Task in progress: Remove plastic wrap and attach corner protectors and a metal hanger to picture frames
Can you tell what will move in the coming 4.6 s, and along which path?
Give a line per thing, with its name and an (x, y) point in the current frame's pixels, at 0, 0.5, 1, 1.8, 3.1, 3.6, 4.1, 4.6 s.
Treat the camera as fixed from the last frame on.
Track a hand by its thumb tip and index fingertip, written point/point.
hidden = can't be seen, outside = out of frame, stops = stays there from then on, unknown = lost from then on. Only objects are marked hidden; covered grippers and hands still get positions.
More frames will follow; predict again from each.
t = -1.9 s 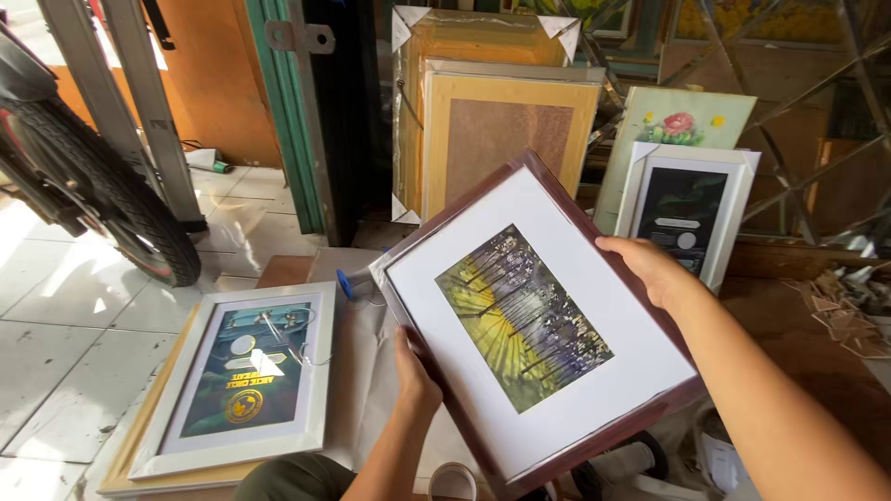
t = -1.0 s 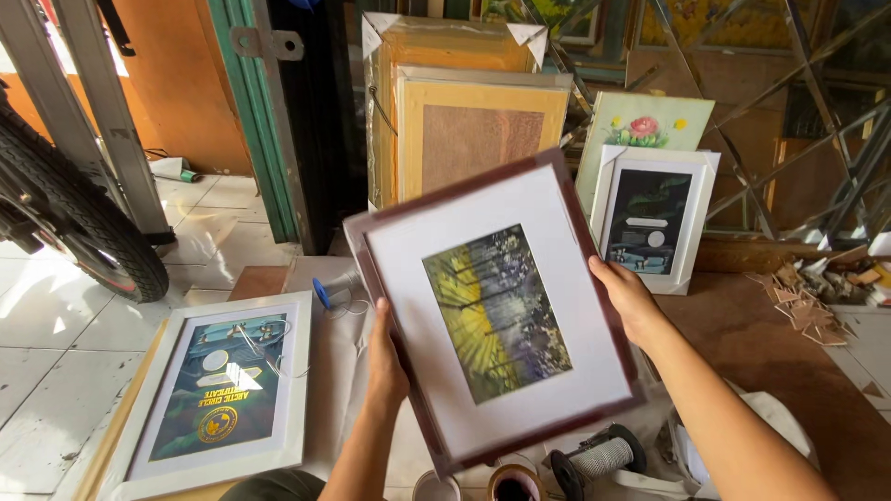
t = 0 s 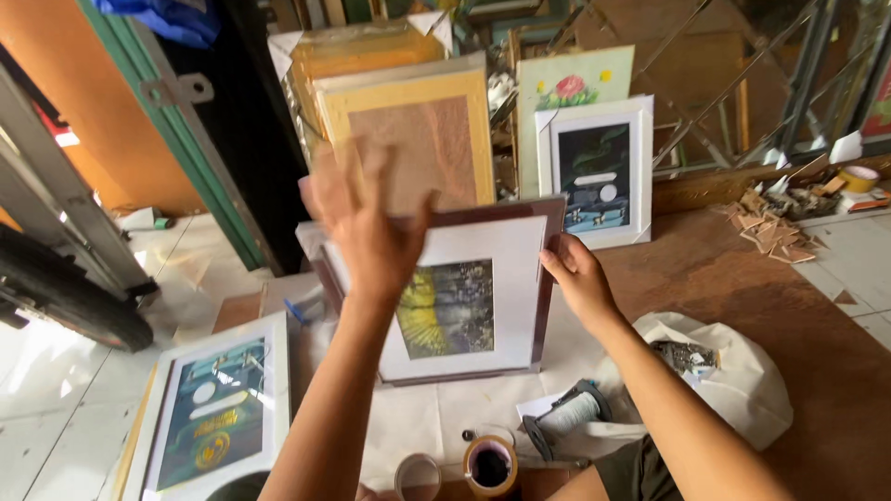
dark red framed forest painting: (443, 308) (429, 297) (458, 344) (468, 317) (458, 327) stops
bunch of clear plastic wrap strips: hidden hidden hidden hidden (462, 393) (469, 387) (463, 373) (383, 365)
black spool of gray cord: (568, 415) (568, 415) (568, 415) (585, 397) (562, 391) stops
left hand: (429, 195)/(395, 147) (341, 347)/(357, 368) (391, 334)/(369, 328) (409, 399)/(429, 373) (431, 413)/(421, 408) (426, 400)/(419, 394) (422, 389)/(413, 383) (374, 382)/(378, 379)
right hand: (540, 249)/(544, 234) (516, 326)/(523, 316) (523, 362)/(523, 370) (537, 399)/(535, 393) (497, 395)/(502, 390) (515, 379)/(520, 375) (508, 358)/(510, 354) (550, 334)/(560, 324)

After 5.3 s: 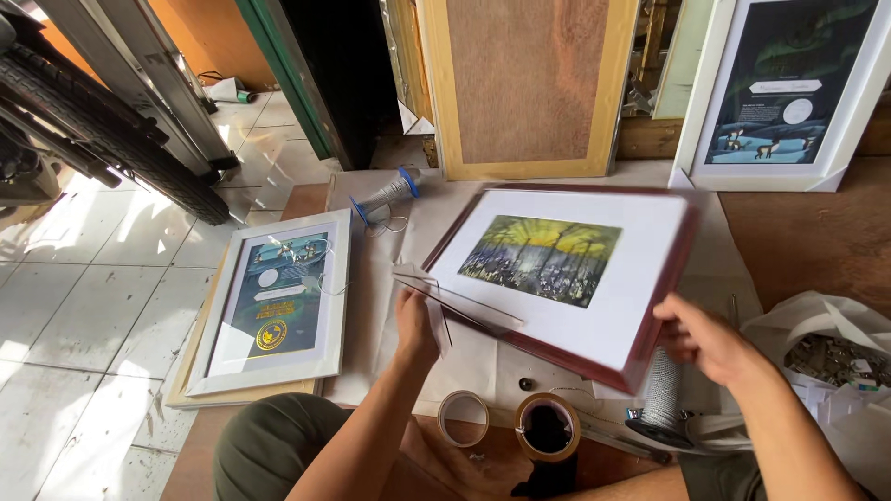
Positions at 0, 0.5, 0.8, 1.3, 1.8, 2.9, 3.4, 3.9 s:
dark red framed forest painting: (540, 259) (525, 271) (519, 258) (518, 253) (517, 264) (513, 263) (507, 261) (555, 275)
bunch of clear plastic wrap strips: (429, 289) (453, 260) (494, 364) (493, 347) (471, 369) (492, 323) (436, 339) (474, 309)
left hand: (427, 289)/(423, 295) (439, 269)/(449, 267) (490, 386)/(499, 344) (474, 353)/(492, 332) (477, 371)/(470, 369) (474, 314)/(466, 307) (421, 317)/(410, 323) (449, 277)/(456, 287)
right hand: (656, 313)/(653, 317) (518, 355)/(505, 379) (520, 347)/(493, 365) (543, 356)/(553, 353) (546, 375)/(556, 364) (558, 326)/(566, 310) (599, 286)/(609, 295) (614, 337)/(601, 342)

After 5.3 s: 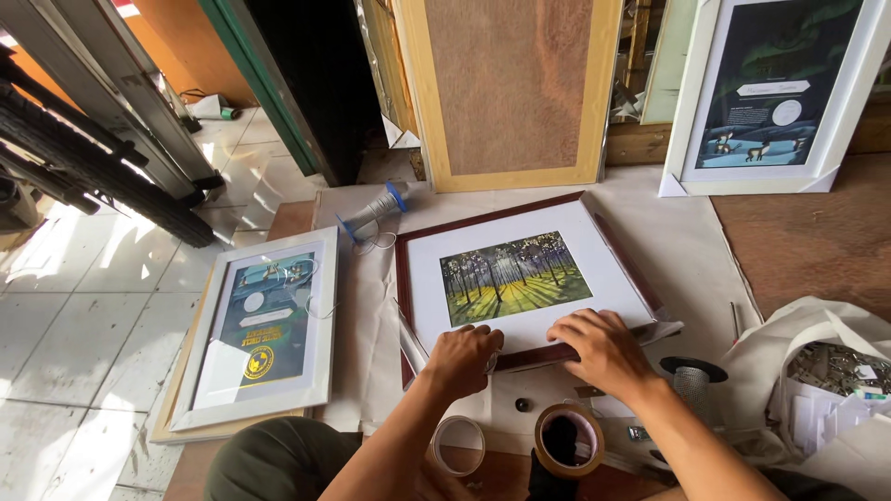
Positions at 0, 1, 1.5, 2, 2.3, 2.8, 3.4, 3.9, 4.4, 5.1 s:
dark red framed forest painting: (514, 277) (510, 280) (511, 279) (511, 279) (511, 279) (508, 279) (541, 308) (504, 307) (522, 285) (520, 272)
bunch of clear plastic wrap strips: (490, 362) (481, 365) (481, 345) (475, 342) (458, 341) (462, 337) (462, 312) (537, 414) (498, 384) (508, 378)
left hand: (471, 366)/(492, 351) (483, 375)/(488, 360) (474, 353)/(481, 342) (468, 348)/(469, 339) (456, 338)/(450, 324) (462, 330)/(460, 331) (467, 291)/(458, 309) (529, 444)/(549, 394) (494, 399)/(503, 371) (481, 377)/(494, 370)
right hand: (565, 359)/(553, 339) (551, 362)/(558, 359) (571, 332)/(572, 329) (576, 325)/(574, 320) (627, 300)/(644, 283) (625, 263)/(626, 279) (636, 374)/(629, 376) (579, 370)/(550, 394) (535, 366)/(499, 392) (563, 388)/(565, 369)

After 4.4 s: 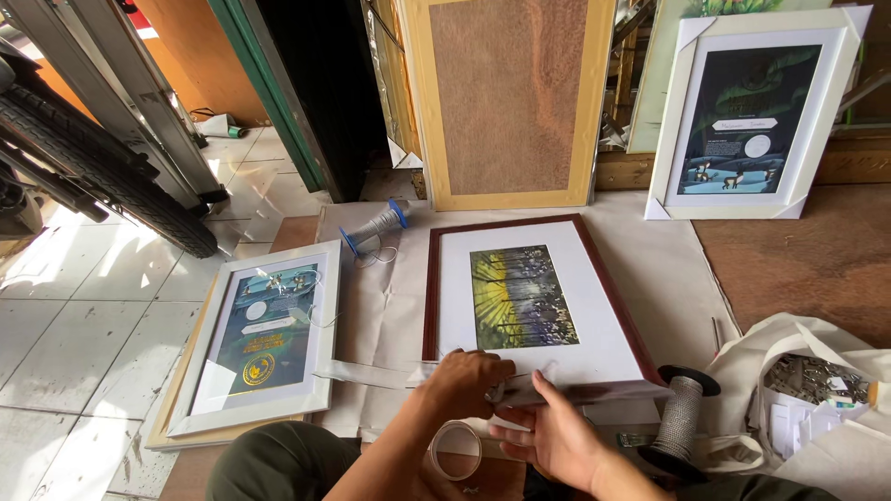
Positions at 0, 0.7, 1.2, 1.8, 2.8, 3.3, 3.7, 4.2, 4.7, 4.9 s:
bunch of clear plastic wrap strips: (496, 392) (505, 388) (499, 365) (499, 349) (528, 332) (517, 315) (529, 361) (607, 301) (521, 365) (525, 374)
left hand: (492, 406)/(501, 380) (479, 388)/(492, 381) (500, 382)/(494, 368) (490, 355)/(497, 345) (520, 348)/(517, 356) (508, 353)/(499, 362) (541, 365)/(529, 385) (455, 294)/(444, 305) (515, 320)/(507, 296) (450, 293)/(436, 280)
right hand: (532, 373)/(497, 399) (558, 399)/(560, 381) (556, 378)/(561, 374) (557, 340)/(566, 338) (522, 393)/(515, 373) (532, 377)/(521, 369) (512, 375)/(508, 349) (623, 302)/(616, 306) (499, 389)/(498, 391) (495, 368)/(495, 384)

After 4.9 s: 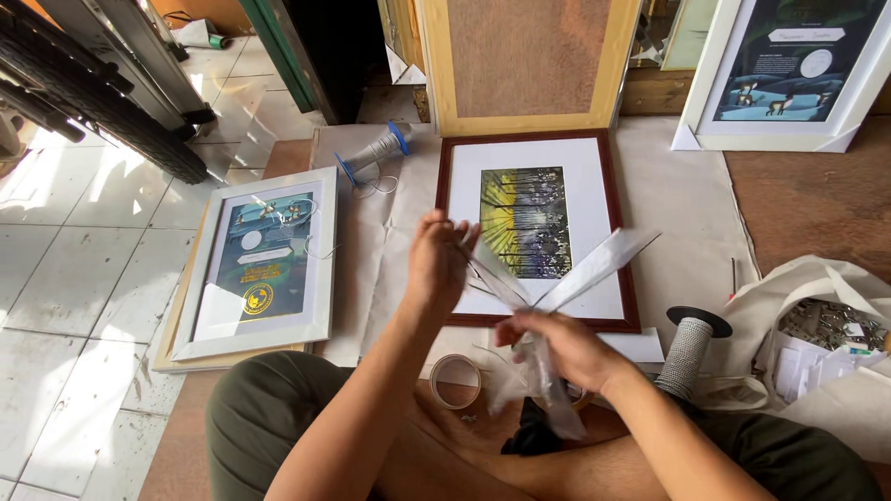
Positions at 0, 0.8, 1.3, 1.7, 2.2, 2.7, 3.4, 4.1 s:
bunch of clear plastic wrap strips: (533, 317) (593, 345) (552, 328) (553, 304) (559, 289) (522, 299) (528, 288) (530, 270)
left hand: (455, 230)/(441, 215) (544, 301)/(539, 298) (541, 264)/(555, 258) (519, 243)/(530, 242) (561, 269)/(572, 285) (505, 285)/(497, 288) (512, 287)/(504, 287) (515, 267)/(511, 270)
right hand: (503, 311)/(501, 327) (559, 300)/(554, 300) (509, 296)/(509, 275) (532, 280)/(531, 297) (546, 284)/(551, 298) (552, 301)/(548, 304) (539, 306)/(545, 313) (532, 287)/(530, 307)

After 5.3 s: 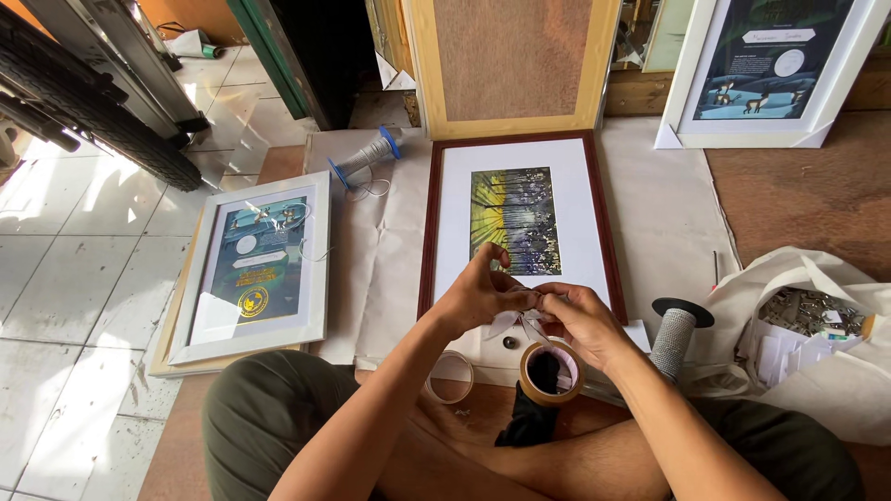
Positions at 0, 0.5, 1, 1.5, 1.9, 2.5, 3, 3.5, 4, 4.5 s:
bunch of clear plastic wrap strips: (526, 309) (528, 292) (545, 294) (541, 279) (511, 268) (550, 258) (549, 259) (296, 263) (102, 370) (102, 370)
left hand: (535, 305)/(511, 269) (526, 306)/(525, 260) (531, 297)/(536, 284) (544, 287)/(534, 285) (500, 263)/(497, 265) (559, 317)/(553, 320) (539, 290)/(538, 299) (541, 330)/(533, 327) (487, 276)/(470, 264) (438, 242)/(433, 264)
right hand: (537, 300)/(528, 294) (542, 297)/(558, 300) (563, 300)/(558, 309) (561, 285)/(560, 295) (572, 273)/(556, 291) (561, 281)/(550, 292) (543, 284)/(533, 298) (372, 338)/(364, 374) (584, 266)/(587, 260) (620, 256)/(621, 277)

